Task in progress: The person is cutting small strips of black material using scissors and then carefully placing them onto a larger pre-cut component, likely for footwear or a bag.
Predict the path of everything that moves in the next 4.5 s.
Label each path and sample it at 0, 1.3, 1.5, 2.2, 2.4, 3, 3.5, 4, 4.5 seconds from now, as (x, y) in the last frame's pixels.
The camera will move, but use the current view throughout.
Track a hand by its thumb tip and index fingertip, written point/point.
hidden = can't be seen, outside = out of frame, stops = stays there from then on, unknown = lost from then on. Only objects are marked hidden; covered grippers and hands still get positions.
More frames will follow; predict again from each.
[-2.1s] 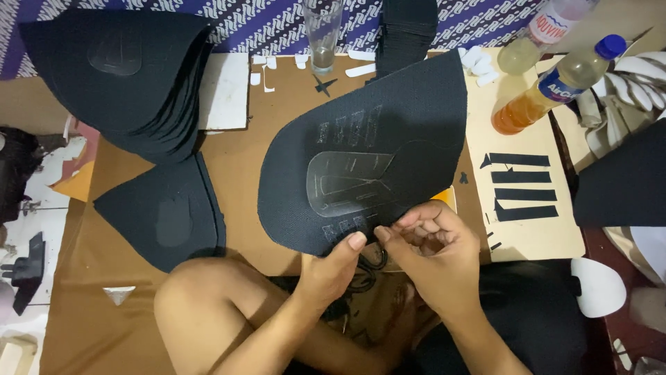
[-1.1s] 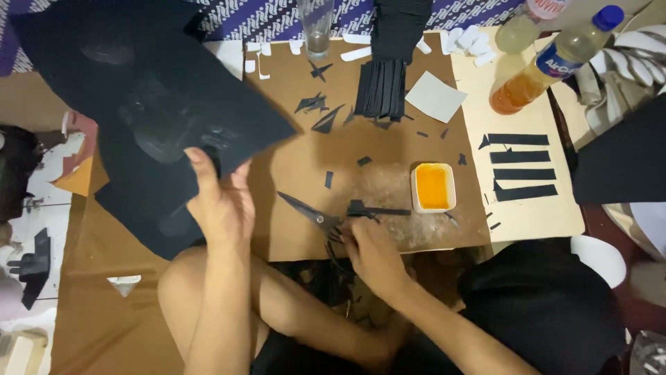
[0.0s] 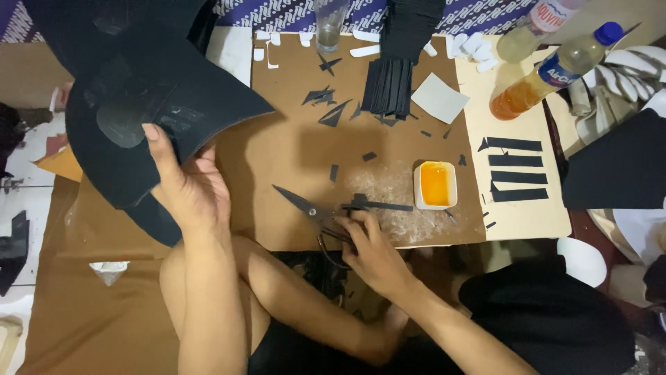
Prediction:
black fabric shoe upper with glossy patch: (156, 109) (316, 238) (319, 241) (321, 228) stops
black scissors: (323, 219) (332, 105) stops
small black strip: hidden hidden (382, 354) (357, 257) (354, 249) (347, 233) stops
left hand: (145, 116)/(155, 108) (387, 289)/(361, 264) (401, 357)/(396, 344) (354, 256)/(354, 248) (346, 248)/(348, 244) (333, 262)/(337, 242) (339, 264)/(344, 239) (343, 261)/(345, 234) (345, 258)/(343, 232)
right hand: (351, 244)/(340, 219) (365, 212)/(372, 177) (360, 212)/(362, 181) (361, 268)/(360, 242) (360, 252)/(360, 234) (356, 231)/(369, 224) stops

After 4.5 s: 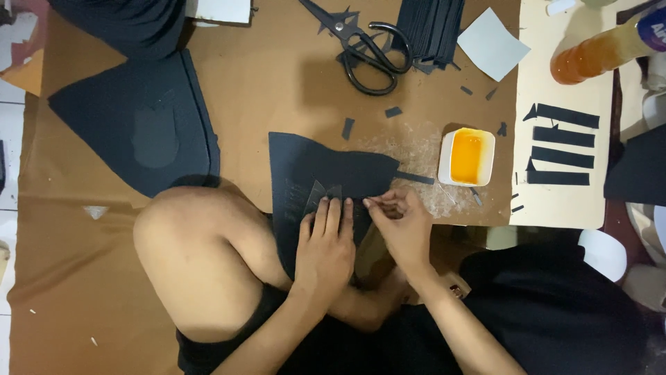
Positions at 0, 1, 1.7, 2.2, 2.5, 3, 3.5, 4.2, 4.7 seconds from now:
small black strip: (348, 128) (348, 128) (348, 128) (348, 128) (348, 128) (348, 128) (348, 128) (341, 123) (361, 228)
left hand: (349, 232)/(351, 202) (348, 238)/(348, 203) (330, 230)/(340, 203) (326, 231)/(337, 227) (327, 229)/(343, 206) (335, 230)/(348, 203) (327, 220)/(340, 194) (315, 209)/(318, 196) (358, 229)/(358, 225)
right hand: (365, 201)/(382, 199) (365, 230)/(365, 213) (379, 222)/(370, 209) (367, 225)/(354, 214) (400, 213)/(392, 196) (375, 231)/(366, 216) (404, 182)/(408, 170) (346, 131)/(352, 111) (368, 239)/(371, 206)

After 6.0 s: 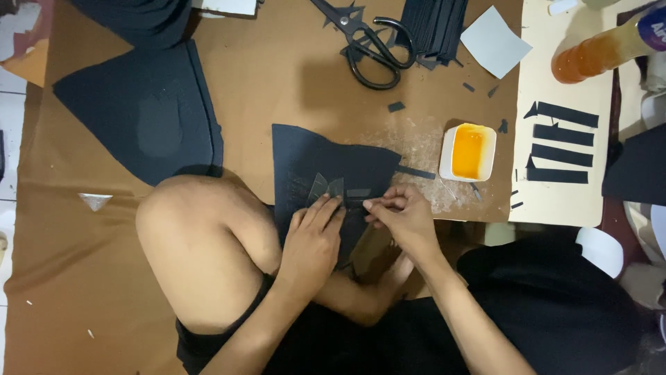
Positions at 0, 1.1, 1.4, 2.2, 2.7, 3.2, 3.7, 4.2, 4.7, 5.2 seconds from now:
black fabric shoe upper with glossy patch: (328, 184) (328, 184) (328, 184) (328, 184) (328, 184) (328, 184) (328, 184) (326, 192) (297, 177) (304, 149)
small black strip: (358, 192) (358, 192) (358, 192) (358, 192) (358, 192) (358, 192) (358, 192) (358, 192) (348, 170) (338, 150)
small black strip: (355, 204) (358, 201) (358, 202) (357, 200) (356, 202) (357, 202) (357, 202) (357, 202) (346, 179) (336, 157)
left hand: (340, 224)/(347, 209) (342, 231)/(352, 208) (343, 230)/(352, 206) (343, 233)/(351, 204) (338, 229)/(349, 206) (326, 225)/(340, 213) (326, 219)/(332, 206) (307, 188)/(262, 147) (280, 162)/(235, 163) (284, 128)/(254, 112)
right hand: (367, 205)/(383, 197) (367, 202)/(383, 198) (366, 203)/(382, 199) (369, 199)/(397, 195) (359, 199)/(393, 189) (355, 198)/(390, 186) (348, 201)/(381, 181) (407, 124)/(412, 96) (440, 171)/(440, 147) (415, 140)/(419, 113)

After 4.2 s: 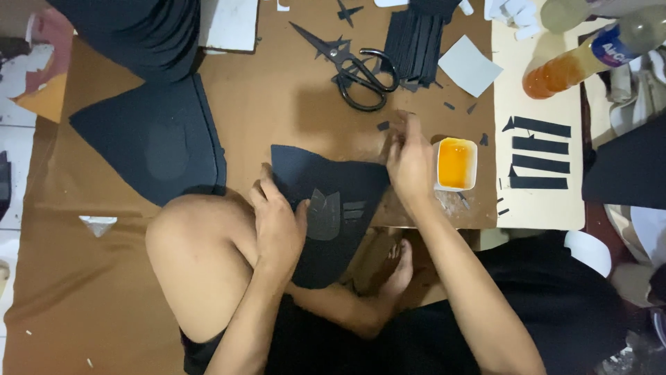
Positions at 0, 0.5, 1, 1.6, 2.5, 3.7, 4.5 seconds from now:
black fabric shoe upper with glossy patch: (324, 206) (294, 192) (301, 167) (313, 167) stops
small black strip: (353, 205) (343, 185) (333, 166) (342, 162) stops
small black strip: (353, 214) (342, 193) (331, 174) (343, 171) stops
small black strip: (383, 125) (383, 125) (383, 125) (383, 127) (351, 210) (384, 180) (341, 179)
left hand: (305, 203)/(263, 166) (280, 178)/(238, 182) (283, 148)/(255, 135) (261, 146)/(249, 145) (349, 211)/(344, 201) (321, 205)/(330, 192) (328, 213)/(333, 189)
right hand: (394, 141)/(397, 115) (427, 182)/(425, 160) (403, 155)/(405, 131) (386, 135)/(385, 119) (358, 212)/(352, 209) (393, 181)/(412, 171) (350, 178)/(366, 172)

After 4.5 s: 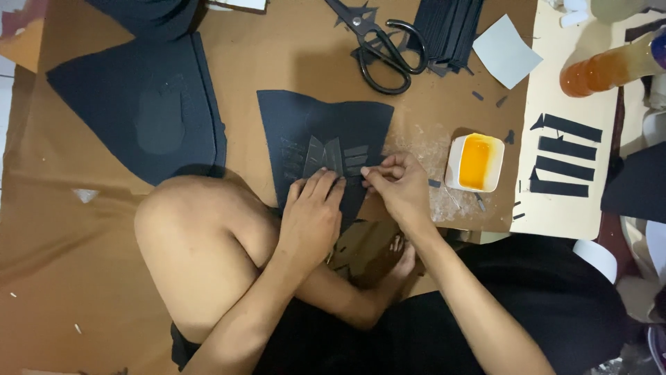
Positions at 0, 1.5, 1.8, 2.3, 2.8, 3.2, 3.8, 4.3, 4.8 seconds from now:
small black strip: (386, 161) (386, 161) (386, 161) (386, 161) (386, 165) (365, 202) (369, 199) (365, 185) (354, 183)
left hand: (336, 206)/(344, 181) (341, 200)/(352, 176) (340, 197)/(351, 176) (328, 193)/(345, 175) (325, 184)/(341, 175) (359, 202)/(358, 209) (358, 206)/(359, 205) (330, 188)/(335, 183) (337, 204)/(346, 189)
right hand: (364, 171)/(381, 165) (367, 163)/(385, 167) (365, 165)/(385, 169) (407, 159)/(417, 141) (397, 168)/(405, 161) (372, 212)/(369, 208) (385, 201)/(395, 175) (377, 186)/(392, 172) (366, 181)/(384, 173)

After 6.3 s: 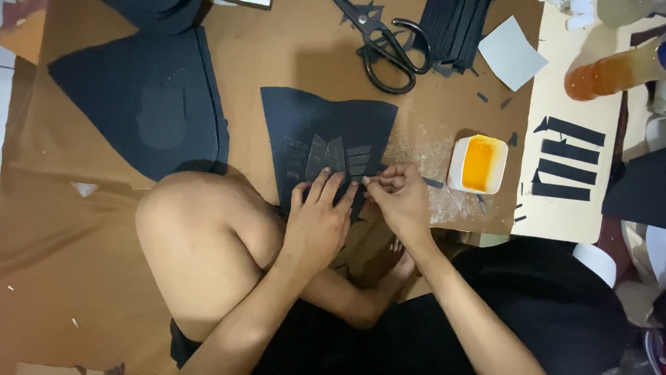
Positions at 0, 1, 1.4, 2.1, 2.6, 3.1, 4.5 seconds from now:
left hand: (347, 210)/(355, 187) (349, 216)/(359, 191) (346, 212)/(357, 189) (337, 197)/(349, 175) (344, 193)/(352, 165) (299, 175)/(315, 150) (274, 139)/(270, 133)
right hand: (367, 181)/(382, 176) (380, 205)/(372, 190) (386, 195)/(383, 173) (392, 180)/(395, 149) (378, 178)/(373, 136) (372, 142)/(392, 96) (406, 191)/(408, 164)

